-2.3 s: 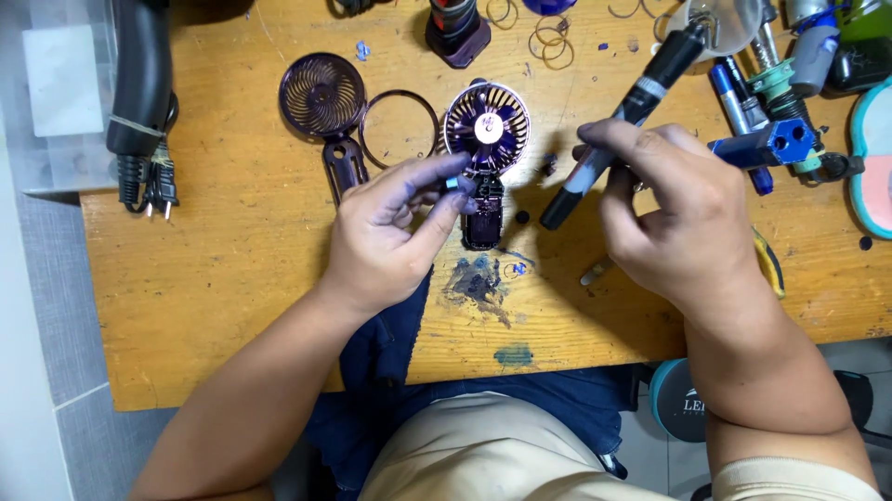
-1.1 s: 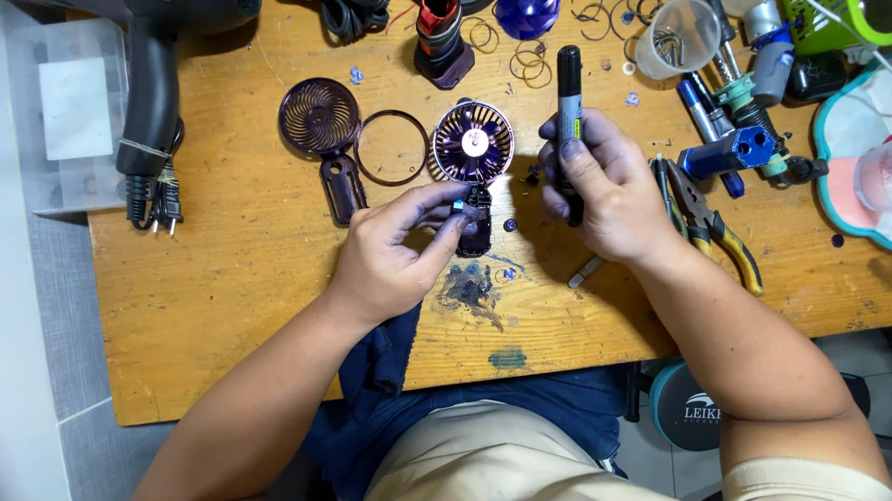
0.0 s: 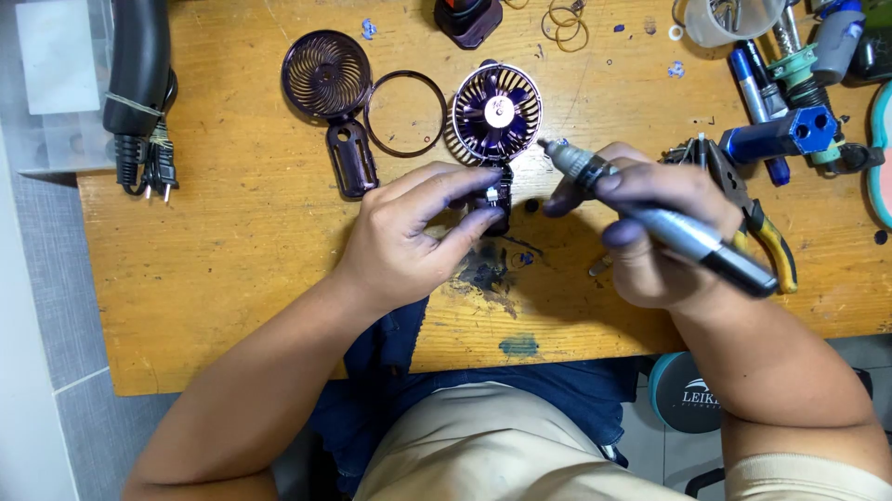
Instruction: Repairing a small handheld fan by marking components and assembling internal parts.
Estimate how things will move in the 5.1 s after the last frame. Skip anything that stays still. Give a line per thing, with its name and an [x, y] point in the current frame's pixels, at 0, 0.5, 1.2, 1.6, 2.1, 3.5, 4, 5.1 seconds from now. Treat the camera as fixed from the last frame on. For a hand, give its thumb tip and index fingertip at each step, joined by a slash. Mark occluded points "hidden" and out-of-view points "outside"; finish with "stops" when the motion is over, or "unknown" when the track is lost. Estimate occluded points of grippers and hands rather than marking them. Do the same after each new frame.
black and grey marker: [661, 218] [596, 193] [697, 184] [666, 233] [662, 218] [656, 231] [660, 231] [660, 245]
small light-blue fan component: [492, 195] [517, 223] [503, 207] [503, 206] [494, 196] [495, 202] stops
left hand: [494, 211]/[495, 174] [507, 230]/[521, 199] [500, 221]/[499, 191] [497, 219]/[497, 190] [495, 208]/[484, 182] [494, 211]/[488, 188] stops
right hand: [616, 227]/[606, 192] [529, 230]/[558, 169] [634, 197]/[633, 152] [595, 251]/[618, 197] [591, 229]/[609, 174] [577, 238]/[596, 192] [584, 241]/[600, 195] [578, 245]/[599, 199]

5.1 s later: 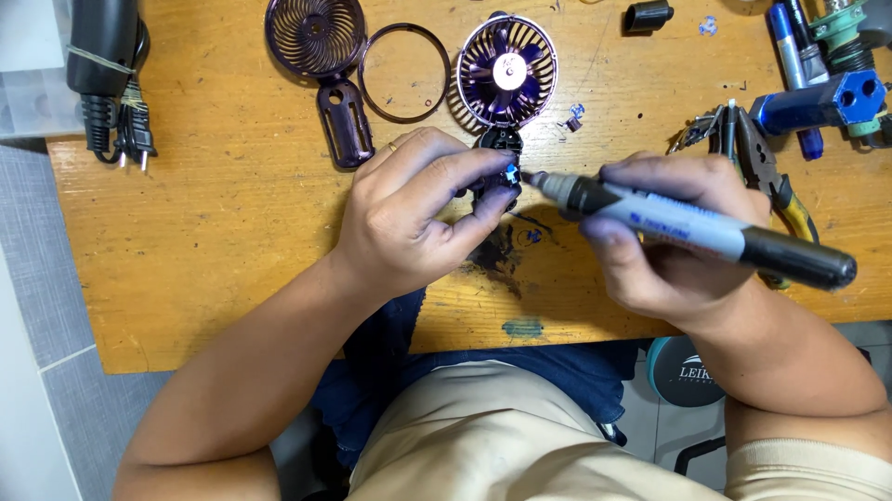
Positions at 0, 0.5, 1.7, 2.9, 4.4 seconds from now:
black and grey marker: [689, 224] [683, 221] [664, 239] [662, 234] [670, 231]
right hand: [597, 222]/[622, 171] [589, 217]/[618, 167] [572, 224]/[599, 175] [572, 217]/[600, 173] [578, 217]/[612, 168]

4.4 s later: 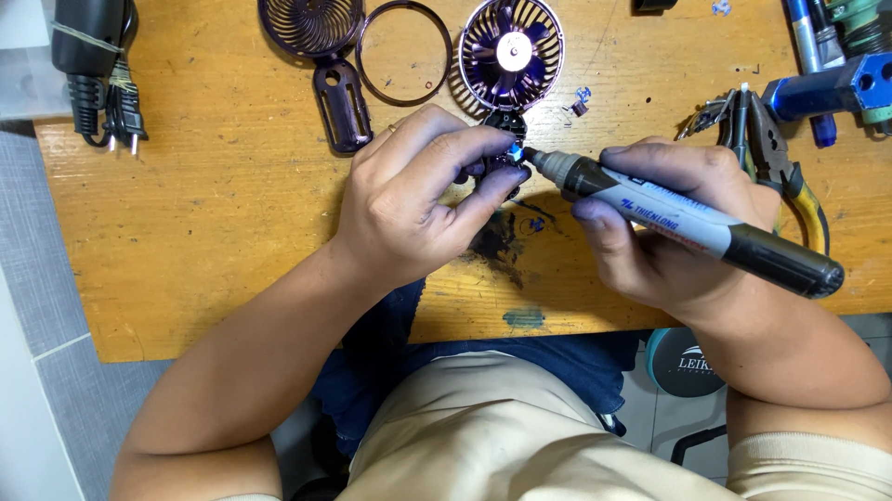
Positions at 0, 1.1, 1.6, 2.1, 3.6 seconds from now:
right hand: [587, 204]/[623, 153] [581, 210]/[612, 161] [591, 204]/[622, 154] [581, 223]/[611, 165] [592, 205]/[623, 159]

